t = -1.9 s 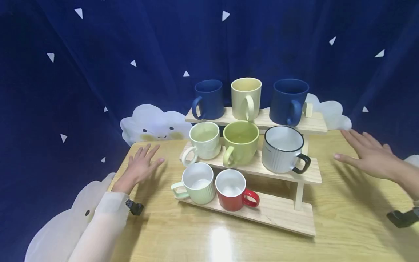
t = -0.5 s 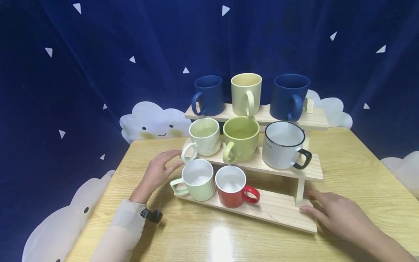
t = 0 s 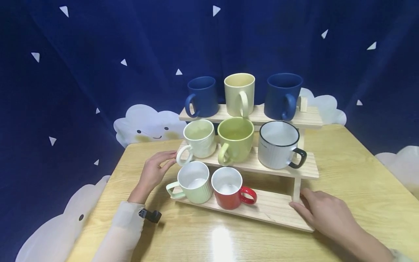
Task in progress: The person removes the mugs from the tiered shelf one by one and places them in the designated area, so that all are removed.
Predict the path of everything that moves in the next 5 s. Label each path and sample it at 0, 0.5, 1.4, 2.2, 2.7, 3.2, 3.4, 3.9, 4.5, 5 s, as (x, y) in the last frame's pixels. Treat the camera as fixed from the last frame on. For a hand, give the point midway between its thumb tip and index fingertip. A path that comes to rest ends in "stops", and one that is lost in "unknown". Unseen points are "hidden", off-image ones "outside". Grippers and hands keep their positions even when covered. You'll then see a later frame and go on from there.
three-tier wooden shelf: (252, 164) (252, 164) (256, 158) (260, 154) stops
small navy blue mug: (203, 97) (203, 97) (207, 95) (214, 94) stops
pale yellow mug: (240, 95) (239, 95) (244, 91) (249, 88) stops
large navy blue mug: (283, 96) (283, 96) (285, 90) (288, 85) stops
left hand: (179, 158) (179, 157) (188, 159) (198, 157) (198, 157) (197, 157) (198, 156) (197, 157) (197, 157) (195, 148)
right hand: (299, 202) (299, 200) (309, 186) (314, 172) (314, 172) (313, 172) (313, 171) (296, 188) (291, 192) (292, 192)

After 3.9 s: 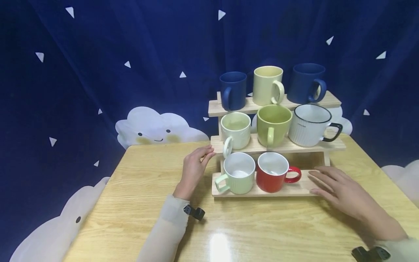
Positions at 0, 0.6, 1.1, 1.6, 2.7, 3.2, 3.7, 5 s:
small navy blue mug: (233, 91) (233, 91) (233, 91) (233, 91) (233, 91) (232, 92) (226, 94) (182, 114)
left hand: (216, 152) (216, 151) (215, 142) (219, 115) (229, 95) (223, 94) (213, 94) (172, 119)

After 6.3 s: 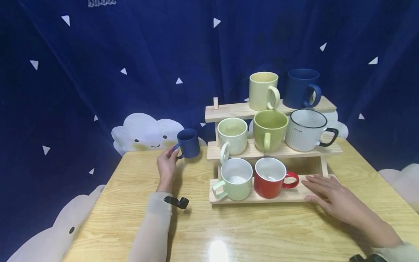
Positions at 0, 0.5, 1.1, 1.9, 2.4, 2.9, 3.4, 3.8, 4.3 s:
small navy blue mug: (189, 143) (192, 146) (192, 148) (192, 151) (193, 152) (193, 152) (197, 153) stops
left hand: (180, 147) (183, 150) (184, 152) (186, 156) (186, 156) (185, 155) (180, 144) (197, 129) (225, 113)

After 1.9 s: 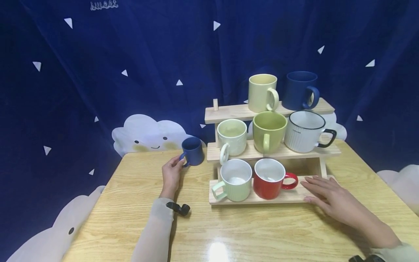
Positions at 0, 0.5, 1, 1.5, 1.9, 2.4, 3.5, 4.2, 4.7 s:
left hand: (186, 157) (186, 157) (185, 156) (180, 145) (196, 131) (225, 115) (273, 98) (278, 99) (264, 97)

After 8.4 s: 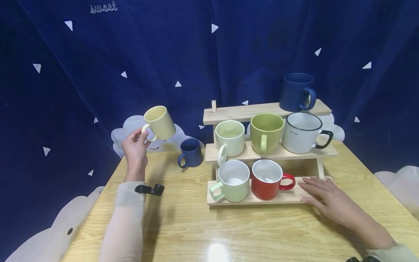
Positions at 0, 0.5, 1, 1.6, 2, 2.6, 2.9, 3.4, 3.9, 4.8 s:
pale yellow mug: (160, 123) (162, 136) (166, 146) (171, 152) stops
left hand: (148, 129) (151, 143) (158, 152) (164, 158) (166, 160) (165, 161) (164, 161) (164, 158) (172, 141) (211, 116)

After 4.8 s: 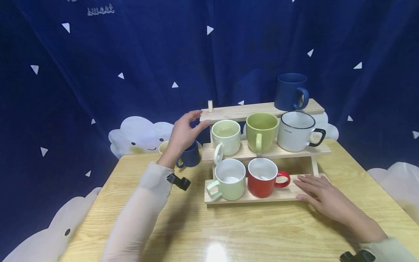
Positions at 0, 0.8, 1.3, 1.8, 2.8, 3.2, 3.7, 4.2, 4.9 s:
large navy blue mug: (290, 92) (290, 92) (290, 92) (290, 92) (293, 89) (291, 89) (287, 89) (285, 91) (281, 93)
left hand: (208, 116) (251, 104) (271, 98) (296, 97) (307, 97) (300, 96) (287, 97) (280, 93) (271, 91)

